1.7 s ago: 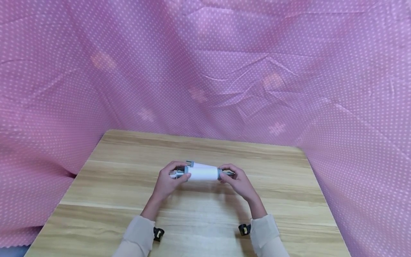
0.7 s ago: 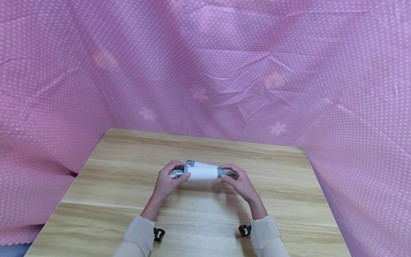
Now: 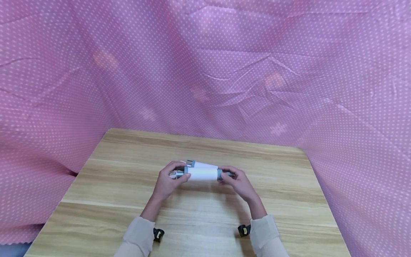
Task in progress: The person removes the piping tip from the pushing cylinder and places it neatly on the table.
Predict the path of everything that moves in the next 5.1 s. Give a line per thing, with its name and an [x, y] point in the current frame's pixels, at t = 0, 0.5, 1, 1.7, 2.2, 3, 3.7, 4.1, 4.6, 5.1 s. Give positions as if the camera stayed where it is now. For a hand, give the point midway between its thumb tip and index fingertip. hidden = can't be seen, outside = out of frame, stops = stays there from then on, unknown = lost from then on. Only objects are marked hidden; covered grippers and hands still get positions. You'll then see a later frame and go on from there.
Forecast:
white piping syringe cylinder: [200, 173] [202, 175] [200, 177] [200, 177] [199, 176] [202, 181] [201, 182] [195, 184] [188, 186] [184, 186]
left hand: [186, 170] [187, 172] [185, 173] [185, 172] [185, 172] [186, 174] [183, 175] [178, 177] [172, 180] [169, 180]

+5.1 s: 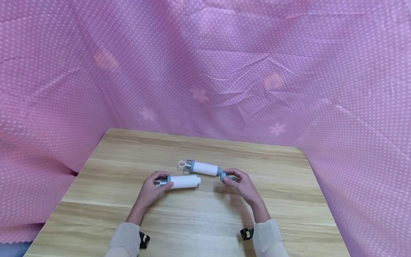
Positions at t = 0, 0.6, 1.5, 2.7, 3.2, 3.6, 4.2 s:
blue-grey piping tip: [231, 177] [230, 177] [230, 177] [228, 173] [222, 176] [218, 175] [218, 177]
blue-grey coupler ring: [223, 176] [222, 176] [222, 176] [220, 172] [214, 174] [211, 174] [210, 175]
left hand: [168, 178] [168, 178] [167, 177] [183, 164] [198, 169] [204, 172] [206, 173]
right hand: [220, 176] [220, 175] [220, 175] [218, 172] [211, 174] [208, 175] [208, 176]

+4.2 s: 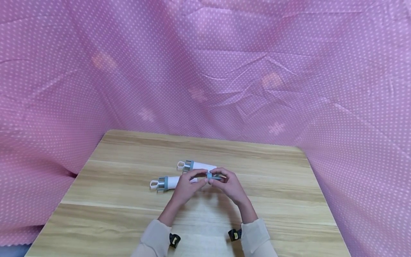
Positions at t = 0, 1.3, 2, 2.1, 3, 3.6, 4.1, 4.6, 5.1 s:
blue-grey coupler ring: [209, 176] [209, 176] [209, 176] [209, 176] [211, 178] [214, 180] stops
right hand: [207, 177] [212, 179] stops

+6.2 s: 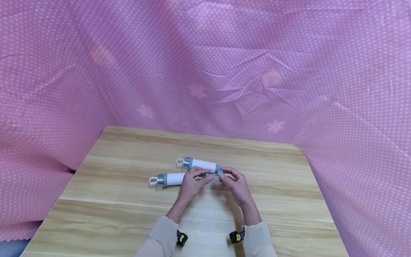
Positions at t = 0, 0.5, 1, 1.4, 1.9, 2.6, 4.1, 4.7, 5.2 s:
blue-grey piping tip: [211, 175] [214, 175] [217, 176] [218, 179] stops
blue-grey coupler ring: [221, 174] [224, 175] [228, 175] [230, 178] [232, 181] stops
left hand: [209, 174] [210, 174] [212, 174] [212, 176] [212, 178] [213, 177] [212, 177] [209, 165] [194, 152]
right hand: [217, 172] [220, 173] [224, 173] [226, 176] [227, 179] [226, 179] [226, 178] [228, 172] [226, 165]

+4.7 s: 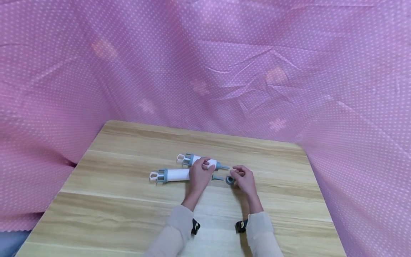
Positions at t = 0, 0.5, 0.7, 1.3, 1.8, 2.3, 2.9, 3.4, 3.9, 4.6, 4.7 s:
white piping syringe cylinder: [199, 160] [203, 162] [202, 162] [202, 162] [202, 162] [204, 159] [209, 157] stops
left hand: [209, 162] [195, 148] [192, 148] [188, 150] [190, 153] [192, 150] [196, 150] [196, 153] stops
right hand: [228, 169] [226, 162] [224, 162] [217, 160] [215, 163] [217, 160] [224, 158] stops

